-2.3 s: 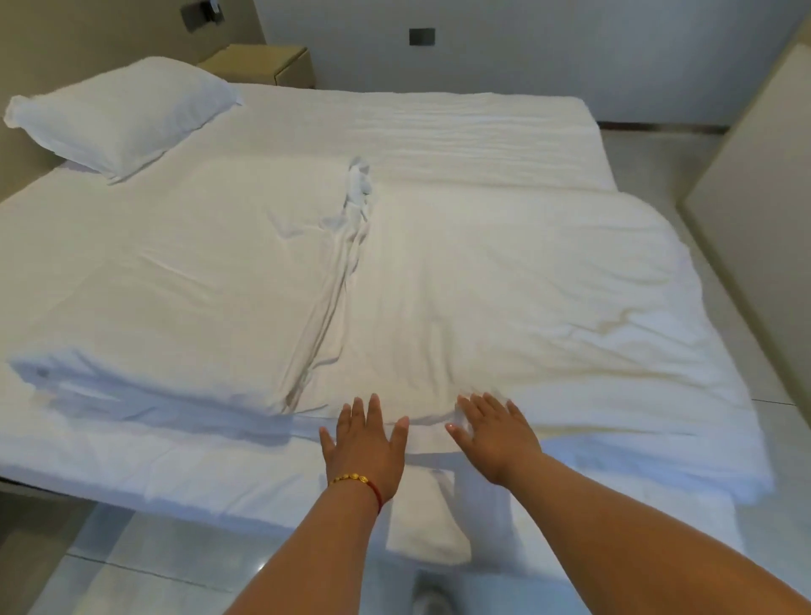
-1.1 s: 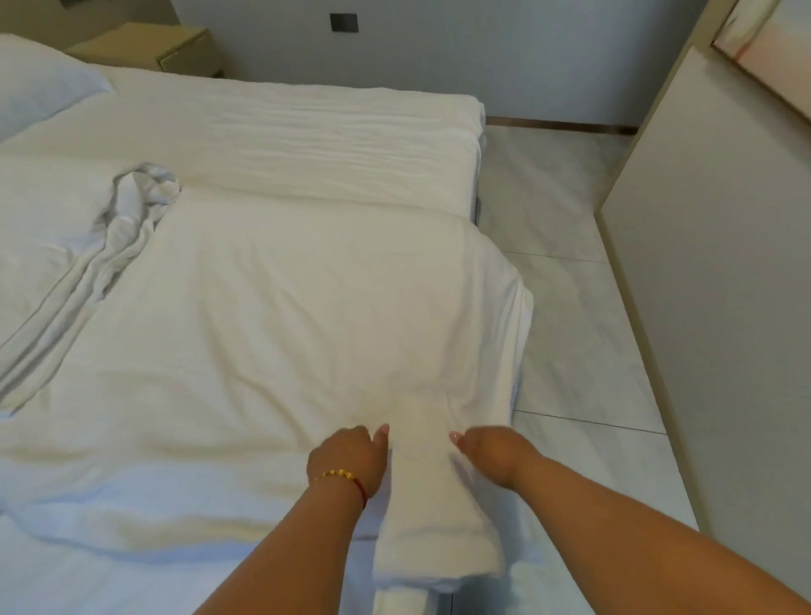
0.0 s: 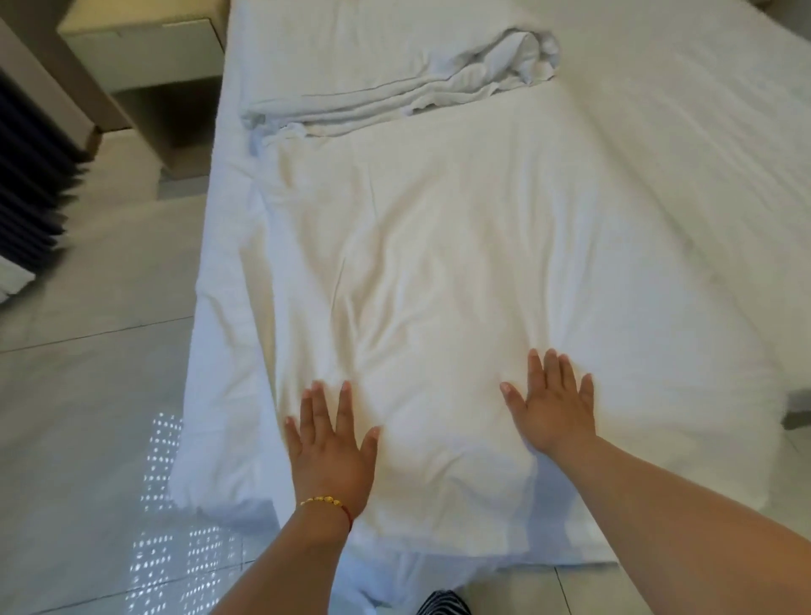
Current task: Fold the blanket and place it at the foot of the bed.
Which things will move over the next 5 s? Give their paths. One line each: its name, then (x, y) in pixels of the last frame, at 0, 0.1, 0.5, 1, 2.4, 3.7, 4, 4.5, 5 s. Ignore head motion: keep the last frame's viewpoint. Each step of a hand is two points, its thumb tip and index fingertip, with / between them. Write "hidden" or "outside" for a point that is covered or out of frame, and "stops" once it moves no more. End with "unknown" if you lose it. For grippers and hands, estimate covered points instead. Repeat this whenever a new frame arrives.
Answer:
white blanket: (450, 241) (450, 241) (458, 266) (456, 300) (522, 296) (543, 235) (532, 217) (525, 197) (518, 183)
left hand: (374, 421)/(338, 388) (369, 445)/(305, 410) (364, 503)/(277, 495) (364, 558)/(344, 544) (496, 570)/(478, 583) (595, 413)/(609, 371) (608, 362)/(631, 364) (627, 345)/(616, 344) (516, 204)/(521, 193)
right hand: (509, 382)/(537, 350) (508, 388)/(537, 357) (421, 446)/(448, 390) (412, 478)/(426, 418) (515, 592)/(475, 588) (681, 514)/(670, 426) (640, 420)/(640, 425) (661, 361)/(647, 366) (615, 350)/(630, 336)

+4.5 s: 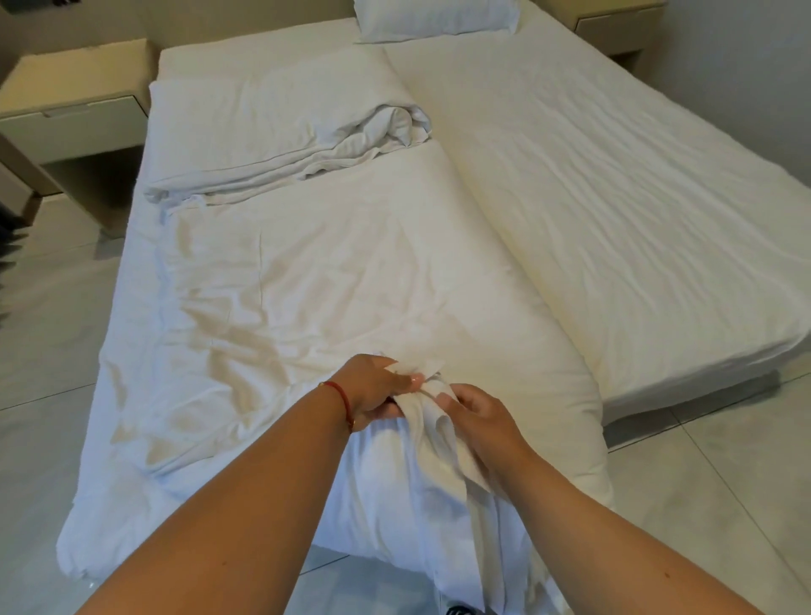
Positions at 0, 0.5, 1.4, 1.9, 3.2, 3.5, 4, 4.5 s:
white blanket: (342, 266) (343, 251) (264, 199) (290, 207) (279, 179) (307, 178) (316, 187) (317, 189)
left hand: (419, 383)/(418, 382) (330, 275)/(335, 265) (151, 245)/(136, 249) (168, 254)/(156, 266) (253, 192)/(237, 180) (327, 180)/(315, 161) (354, 172)/(340, 157) (298, 167)/(278, 150)
right hand: (428, 396)/(431, 399) (413, 388)/(433, 372) (266, 240)/(285, 201) (340, 237)/(340, 208) (361, 142)/(378, 119) (415, 137)/(448, 145) (428, 131)/(449, 161) (379, 123)/(400, 104)

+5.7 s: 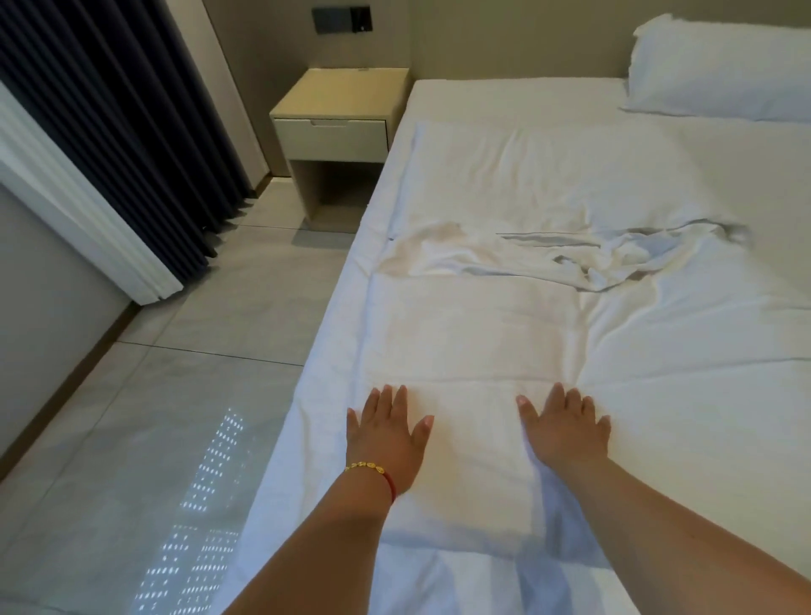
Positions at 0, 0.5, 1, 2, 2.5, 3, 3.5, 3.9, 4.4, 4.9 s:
white blanket: (564, 285) (564, 285) (564, 285) (566, 301) (587, 305) (587, 305) (575, 276) (569, 243) (584, 452) (605, 377)
left hand: (424, 412)/(399, 380) (364, 363)/(347, 339) (125, 278)/(145, 266) (404, 236)/(394, 255) (463, 166)/(478, 150) (501, 123)/(502, 113) (521, 119)/(513, 132) (563, 70)/(560, 90) (671, 312)/(630, 274) (562, 431)/(626, 426)
right hand: (524, 396)/(561, 386) (446, 310)/(475, 308) (331, 282)/(363, 308) (447, 234)/(466, 246) (503, 179)/(525, 201) (521, 178)/(545, 194) (540, 189)/(558, 207) (588, 149)/(580, 153) (700, 411)/(686, 391) (766, 388)/(781, 430)

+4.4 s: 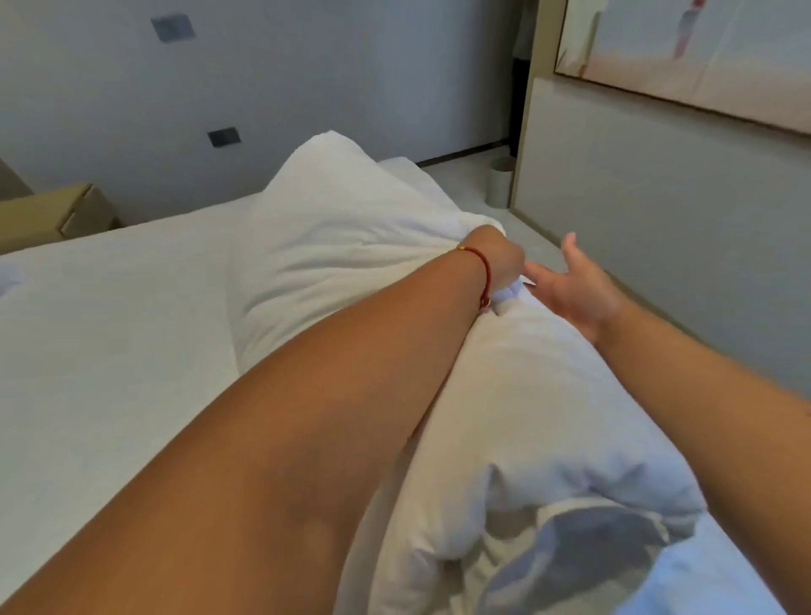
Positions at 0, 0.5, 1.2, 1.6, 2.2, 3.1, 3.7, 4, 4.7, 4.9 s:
white blanket: (488, 355) (402, 371) (401, 374) (401, 374) (446, 387) (451, 351) (453, 363) (465, 352) (432, 339) (432, 339)
left hand: (506, 251)/(508, 260) (506, 354)/(469, 331) (454, 369)/(424, 345) (537, 377)/(481, 363) (614, 415)/(549, 417) (506, 363)/(502, 402) (536, 506)/(592, 594) (518, 424)/(523, 481) (427, 274)/(397, 289) (442, 290)/(413, 302)
right hand: (557, 238)/(501, 268) (454, 257)/(453, 263) (444, 310)/(441, 283) (487, 341)/(473, 318) (530, 381)/(501, 361) (452, 265)/(450, 277) (379, 224)/(368, 221) (394, 230)/(382, 221) (398, 267)/(371, 266) (409, 279)/(386, 278)

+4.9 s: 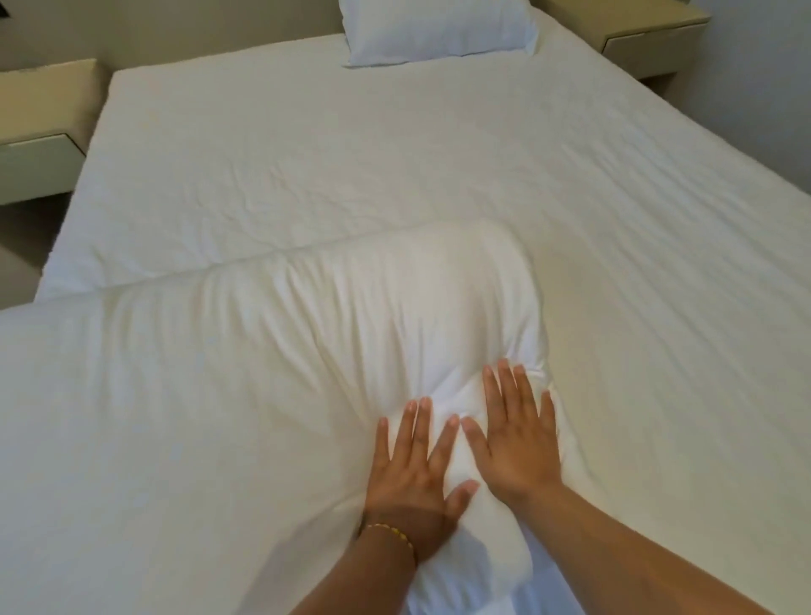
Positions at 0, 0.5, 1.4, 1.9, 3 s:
white blanket: (266, 418) (266, 418) (197, 442) (236, 425) (277, 419)
left hand: (465, 484)/(443, 422) (79, 331)/(22, 283) outside outside (209, 535)/outside
right hand: (471, 411)/(491, 372) (330, 256)/(372, 216) (265, 358)/(310, 315) (231, 331)/(293, 296) (259, 268)/(296, 238)

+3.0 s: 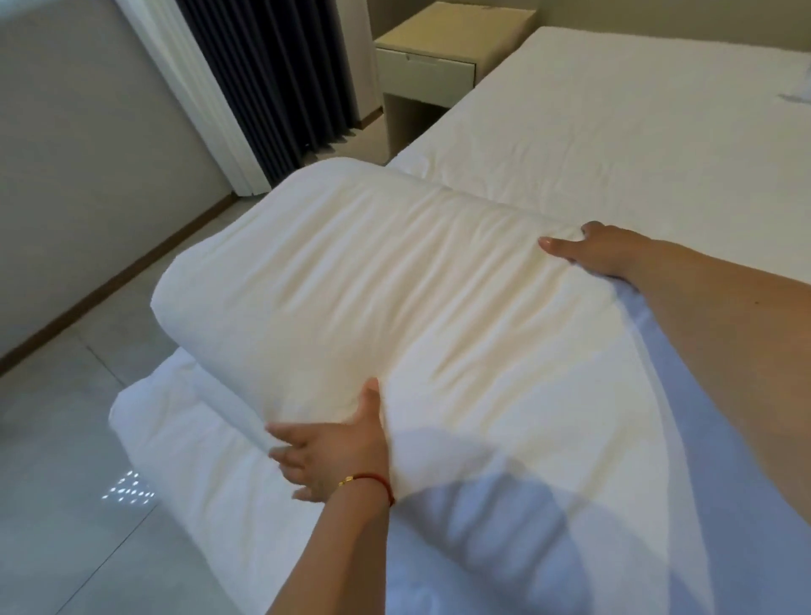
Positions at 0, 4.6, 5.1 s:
white blanket: (456, 355) outside outside
right hand: (538, 240)/(584, 236) outside outside

